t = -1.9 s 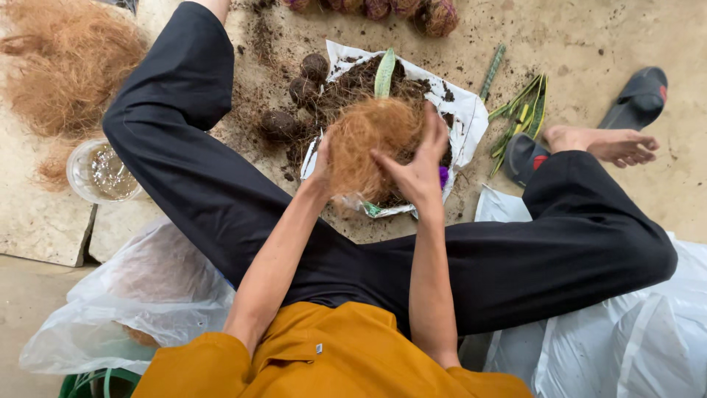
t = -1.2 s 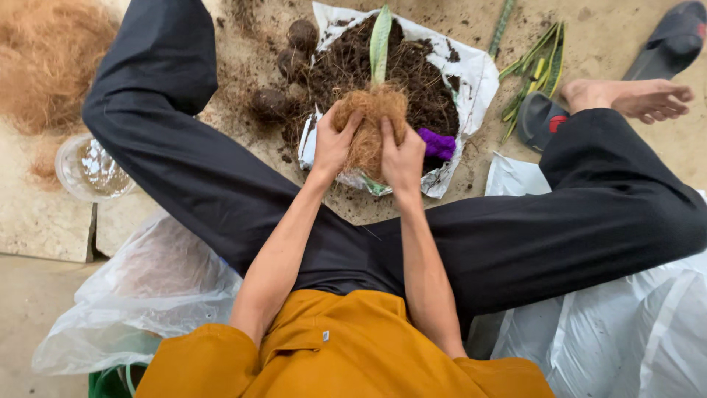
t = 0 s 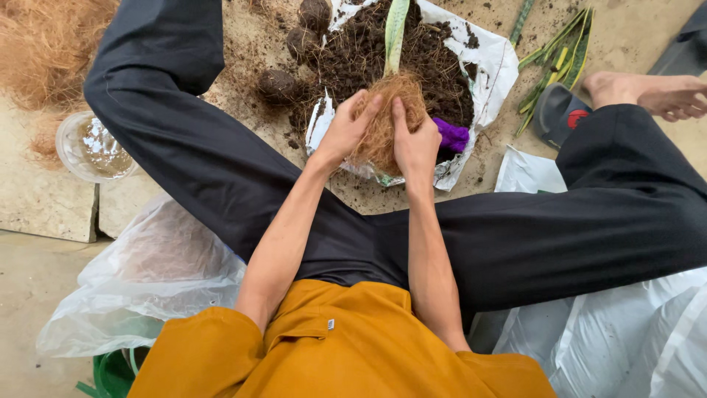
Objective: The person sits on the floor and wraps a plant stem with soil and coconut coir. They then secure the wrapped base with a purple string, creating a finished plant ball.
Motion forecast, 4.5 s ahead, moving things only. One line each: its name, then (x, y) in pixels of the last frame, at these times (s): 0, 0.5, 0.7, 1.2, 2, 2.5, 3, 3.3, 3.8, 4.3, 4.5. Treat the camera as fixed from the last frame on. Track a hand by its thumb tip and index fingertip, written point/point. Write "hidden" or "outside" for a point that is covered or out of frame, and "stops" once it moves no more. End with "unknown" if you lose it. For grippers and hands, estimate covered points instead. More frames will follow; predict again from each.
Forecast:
clump of brown coconut coir: (387, 119) (379, 110) (384, 114) (387, 102) (391, 110) (389, 102) (417, 97) (400, 98) (395, 104) (384, 102) (368, 97)
left hand: (381, 96)/(377, 94) (357, 82)/(367, 109) (354, 81)/(373, 94) (370, 94)/(366, 90) (368, 99)/(370, 106) (359, 98)/(361, 93) (358, 101)/(359, 103) (362, 96)/(363, 94) (337, 96)/(376, 91) (357, 111)/(357, 91) (333, 98)/(348, 91)
right hand: (401, 100)/(413, 102) (405, 96)/(404, 93) (412, 99)/(406, 98) (409, 101)/(406, 96) (411, 100)/(421, 104) (406, 105)/(400, 110) (435, 95)/(435, 92) (412, 103)/(416, 98) (405, 104)/(403, 104) (414, 97)/(429, 93) (450, 106)/(451, 98)

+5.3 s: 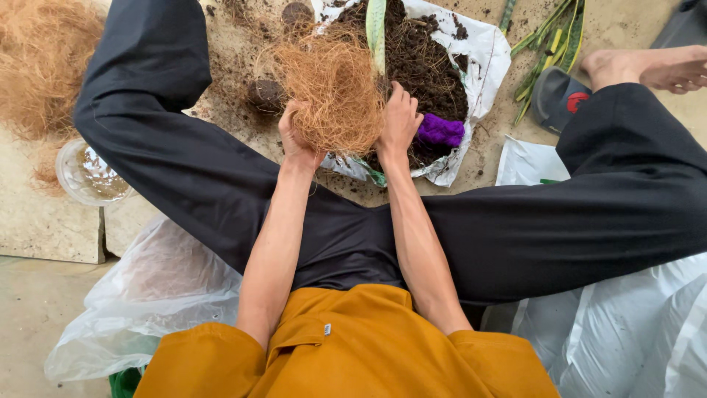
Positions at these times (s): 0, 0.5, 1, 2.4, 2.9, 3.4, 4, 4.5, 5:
clump of brown coconut coir: (330, 95) (335, 90) (343, 94) (284, 102) stops
snake plant cutting with soil ball: (379, 64) (431, 39) (421, 78) (457, 56) (386, 74) (361, 76) (360, 79) (360, 77) (366, 76)
left hand: (301, 102)/(323, 90) (306, 99)/(326, 88) (317, 97)/(328, 82) (245, 77)/(211, 72) (392, 90)/(387, 69) (364, 82)/(366, 63) (370, 90)/(369, 76) (367, 83)/(358, 71) (383, 88)/(374, 72)
right hand: (362, 96)/(398, 83) (435, 68)/(436, 67) (400, 94)/(417, 97) (424, 71)/(469, 52) (368, 115)/(403, 52) (412, 102)/(429, 78) (374, 122)/(397, 99) (379, 84)/(395, 73) (407, 94)/(419, 60)

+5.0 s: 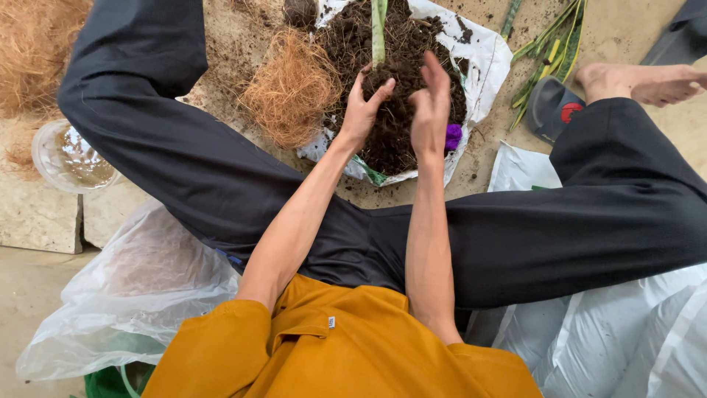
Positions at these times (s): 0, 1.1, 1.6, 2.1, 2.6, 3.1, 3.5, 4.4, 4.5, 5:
snake plant cutting with soil ball: (379, 69) (400, 67) (396, 78) (384, 73) (403, 82) (386, 73) (395, 89) (389, 90) (404, 102) (414, 103)
left hand: (393, 83)/(383, 66) (400, 77)/(410, 83) (406, 78)/(407, 80) (395, 59)/(400, 66) (417, 74)/(418, 91) (399, 57)/(408, 70) (419, 75)/(421, 88) (407, 88)/(413, 86) (387, 95)/(415, 82) (409, 82)/(416, 76)
right hand: (417, 90)/(431, 58) (421, 77)/(394, 90) (417, 77)/(403, 79) (448, 86)/(403, 87) (432, 92)/(409, 92) (445, 78)/(393, 84) (448, 86)/(411, 84) (435, 79)/(402, 87) (445, 75)/(399, 90) (446, 68)/(410, 74)

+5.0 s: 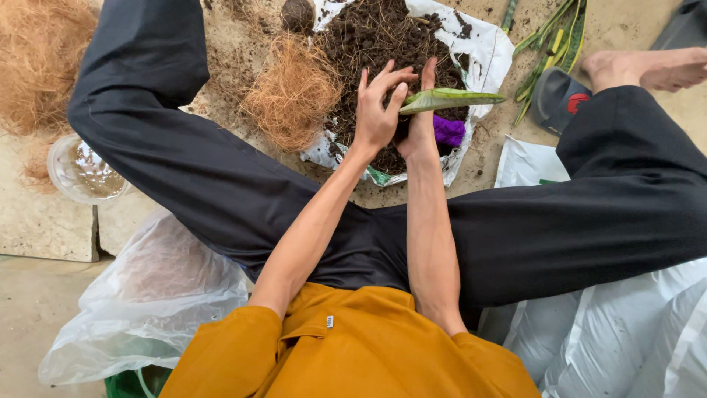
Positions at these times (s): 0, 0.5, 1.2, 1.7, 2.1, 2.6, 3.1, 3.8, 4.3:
snake plant cutting with soil ball: (409, 106) (408, 114) (403, 85) (410, 119) (399, 120) (394, 116) (399, 99) stops
left hand: (403, 86)/(410, 79) (396, 94)/(394, 99) (377, 77)/(392, 71) (386, 96)/(405, 90) (374, 88)/(391, 98) (362, 80)/(390, 92) (377, 92)/(401, 95) (376, 79)/(388, 68) (380, 80)/(384, 65)
right hand: (439, 70)/(405, 77) (410, 73)/(393, 92) (418, 87)/(393, 84) (428, 63)/(405, 91) (394, 76)/(388, 112) (418, 70)/(384, 88) (413, 77)/(397, 81) (426, 80)/(391, 81) (402, 75)/(384, 72)

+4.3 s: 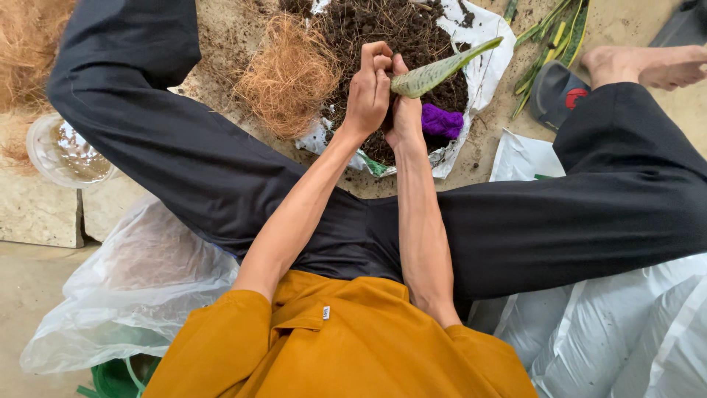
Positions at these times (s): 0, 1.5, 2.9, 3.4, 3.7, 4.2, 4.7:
clump of brown coconut coir: (289, 78) (289, 78) (359, 80) (330, 70) (332, 65) (329, 64) (333, 73)
snake plant cutting with soil ball: (400, 86) (380, 71) (380, 71) (385, 64) (382, 64) (449, 45) (395, 51)
left hand: (381, 66)/(385, 50) (329, 72)/(285, 19) (343, 81)/(361, 67) (312, 75)/(336, 70) (315, 70)/(339, 62) (327, 72)/(310, 65) (302, 89)/(334, 65)
right hand: (403, 62)/(384, 58) (407, 74)/(410, 72) (366, 83)/(403, 60) (384, 100)/(403, 75) (387, 104)/(395, 85) (446, 53)/(435, 56) (397, 67)/(392, 63)

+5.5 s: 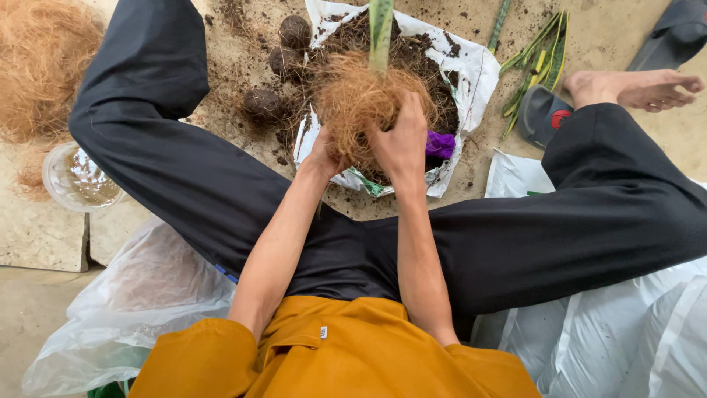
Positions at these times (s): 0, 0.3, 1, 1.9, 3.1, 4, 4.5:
clump of brown coconut coir: (368, 106) (368, 110) (382, 121) (367, 103) (350, 98) (368, 100) (373, 104)
snake plant cutting with soil ball: (378, 66) (365, 66) (378, 76) (338, 63) (315, 59) (318, 61) (336, 66)
left hand: (341, 114)/(362, 107) (340, 118)/(360, 105) (374, 126)/(370, 87) (346, 111)/(352, 91) (324, 97)/(339, 88) (327, 107)/(324, 71) (348, 106)/(349, 81)
right hand: (366, 118)/(388, 90) (376, 113)/(399, 67) (410, 96)/(383, 85) (402, 92)/(400, 91) (516, 85)/(518, 69) (437, 83)/(441, 68) (408, 88)/(405, 81)

